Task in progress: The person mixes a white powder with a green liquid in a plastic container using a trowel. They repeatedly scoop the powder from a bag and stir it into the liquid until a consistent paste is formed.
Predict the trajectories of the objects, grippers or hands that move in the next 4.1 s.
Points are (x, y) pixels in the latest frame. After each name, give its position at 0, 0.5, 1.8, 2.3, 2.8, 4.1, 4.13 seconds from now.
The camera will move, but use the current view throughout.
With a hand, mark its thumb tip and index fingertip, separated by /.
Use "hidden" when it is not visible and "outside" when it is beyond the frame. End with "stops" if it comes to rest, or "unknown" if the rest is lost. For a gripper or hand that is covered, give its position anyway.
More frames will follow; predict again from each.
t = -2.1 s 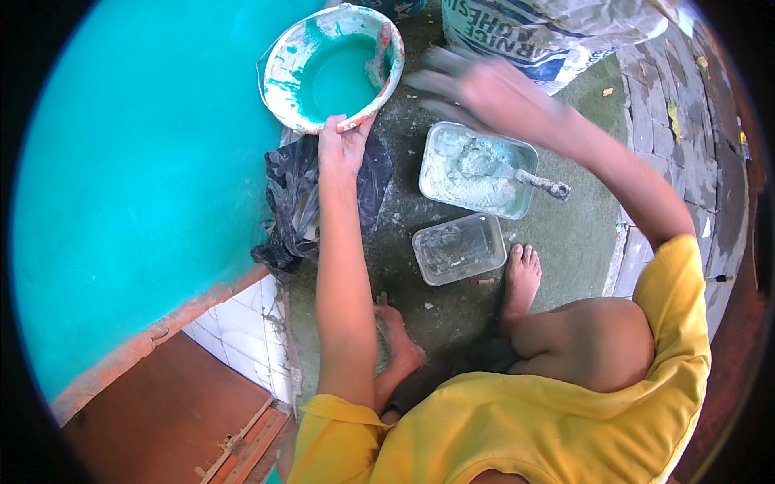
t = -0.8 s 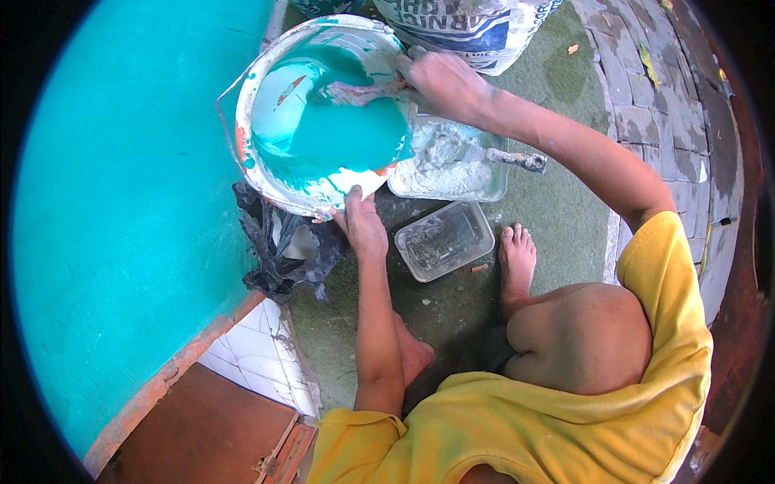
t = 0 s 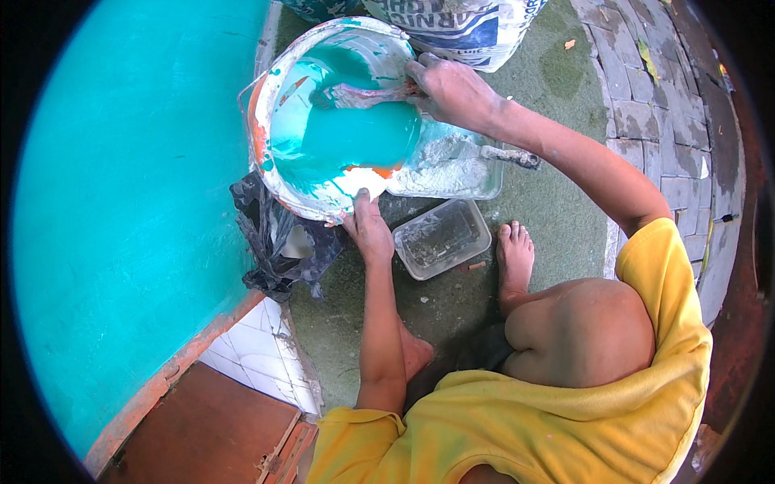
paint-stained bucket: (335, 119) (329, 116) (278, 93) stops
paintbrush: (375, 94) (377, 92) (321, 60) stops
small metal trowel: (492, 152) (492, 152) (479, 145) (435, 131) (453, 161) (511, 182) (512, 183)
left hand: (361, 191)/(345, 184) (356, 188)/(333, 178) (307, 129)/(315, 124) (374, 171)/(382, 160) (381, 174)/(386, 165) stops
right hand: (418, 98)/(414, 70) (411, 93)/(414, 72) (505, 162)/(500, 145) (447, 140)/(460, 137) (480, 172)/(469, 164) (527, 182)/(535, 190) (527, 181)/(534, 191)

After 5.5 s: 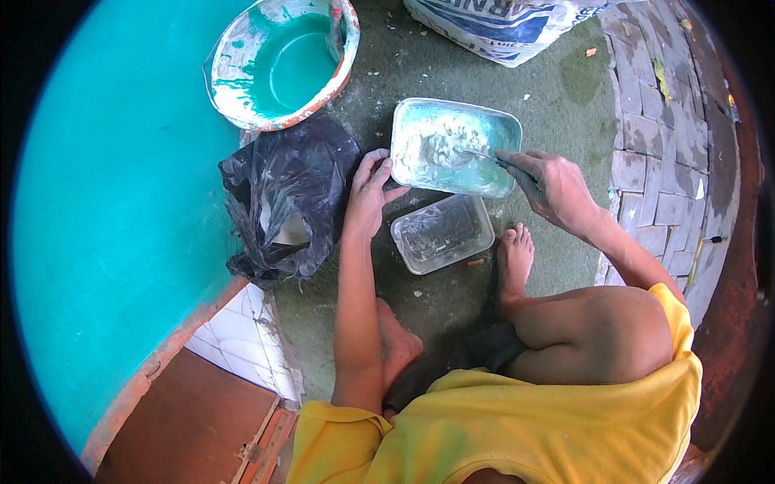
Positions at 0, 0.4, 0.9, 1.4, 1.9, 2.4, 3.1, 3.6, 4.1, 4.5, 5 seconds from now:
small metal trowel: (494, 159) (461, 162) (472, 154) (474, 171) (473, 128) (505, 134) (508, 185) (499, 185) (490, 152) (457, 159) (507, 173)
right hand: (519, 176)/(506, 153) (489, 182)/(457, 161) (515, 173)/(488, 156) (512, 188)/(497, 172) (511, 137)/(494, 128) (540, 153)/(523, 132) (525, 186)/(517, 190) (512, 190)/(507, 184) (507, 167)/(501, 156) (498, 182)/(470, 158) (535, 186)/(520, 174)

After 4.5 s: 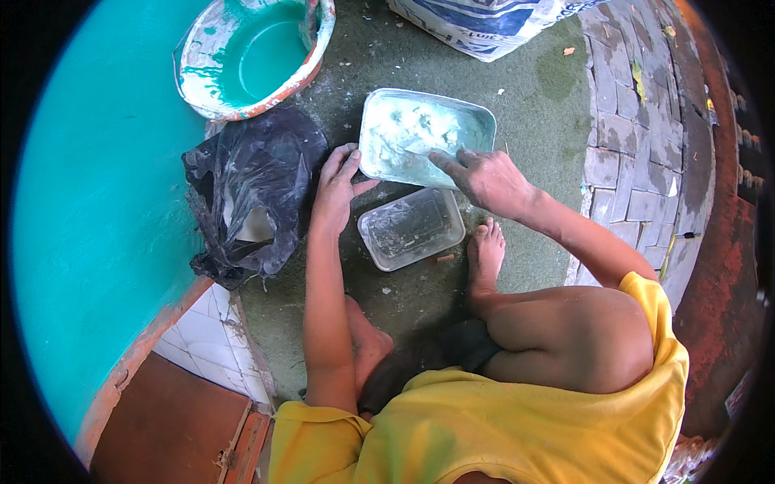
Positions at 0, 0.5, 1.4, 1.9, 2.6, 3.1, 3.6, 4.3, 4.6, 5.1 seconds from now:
small metal trowel: (427, 152) (480, 166) (451, 135) (410, 129) (409, 124) (403, 153) (434, 144) (411, 130) (403, 127) (431, 129)
right hand: (469, 176)/(441, 151) (509, 180)/(494, 167) (480, 141)/(470, 134) (434, 149)/(433, 145) (434, 123)/(438, 123) (434, 165)/(425, 164) (471, 153)/(451, 143) (448, 134)/(438, 129) (446, 130)/(435, 126) (458, 131)/(445, 120)

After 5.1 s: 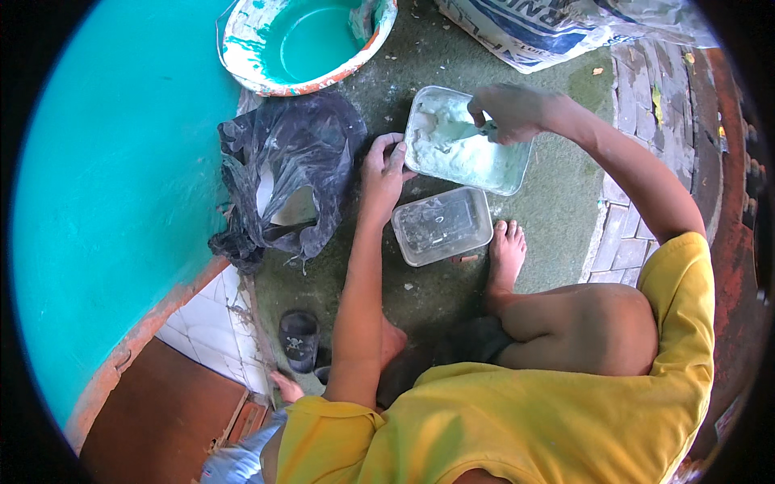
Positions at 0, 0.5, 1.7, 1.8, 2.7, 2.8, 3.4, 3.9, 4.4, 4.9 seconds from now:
small metal trowel: (473, 131) (453, 118) (455, 123) (464, 123) (460, 134) (473, 139) (488, 111) (526, 153) (508, 183) (494, 171)
right hand: (500, 136)/(488, 125) (479, 123)/(487, 127) (489, 135)/(487, 134) (495, 135)/(492, 130) (486, 143)/(489, 144) (500, 146)/(504, 148) (514, 121)/(512, 118) (543, 167)/(553, 174) (517, 182)/(530, 205) (500, 168)/(506, 189)

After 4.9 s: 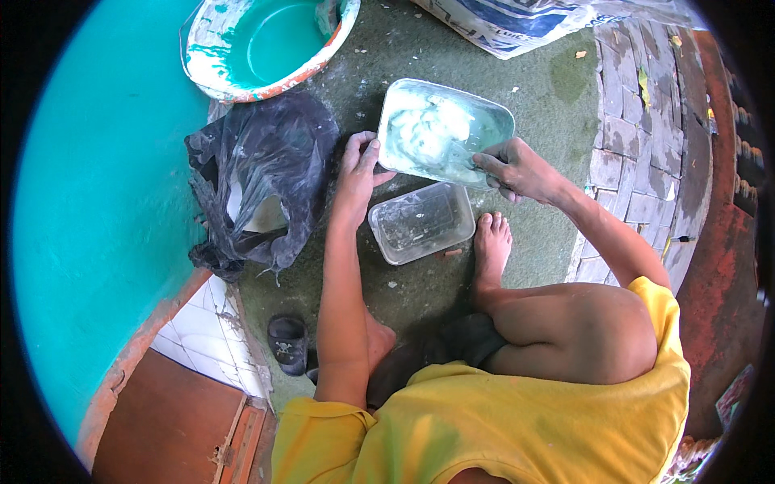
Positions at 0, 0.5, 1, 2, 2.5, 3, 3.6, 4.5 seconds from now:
small metal trowel: (472, 162) (469, 131) (456, 156) (464, 129) (500, 129) (470, 165) (481, 130) (435, 144)
right hand: (478, 159)/(486, 180) (480, 140)/(479, 131) (484, 167)/(463, 147) (498, 143)/(488, 141) (524, 147)/(521, 136) (484, 175)/(479, 167) (497, 148)/(493, 138) (459, 161)/(455, 159)

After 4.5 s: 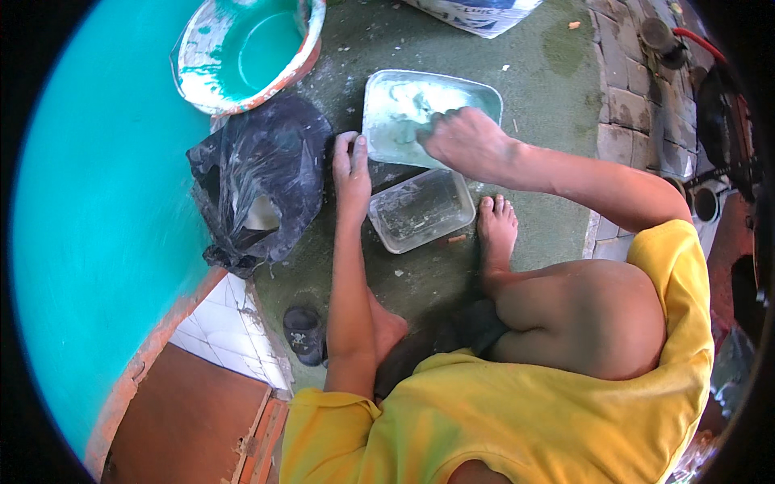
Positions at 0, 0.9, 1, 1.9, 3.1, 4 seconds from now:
small metal trowel: (424, 131) hidden hidden (421, 108) (398, 132) (438, 111)
right hand: (450, 145)/(446, 144) (416, 121)/(416, 123) (415, 126)/(415, 128) (459, 110)/(453, 105) (418, 159)/(421, 159) (470, 106)/(472, 108)

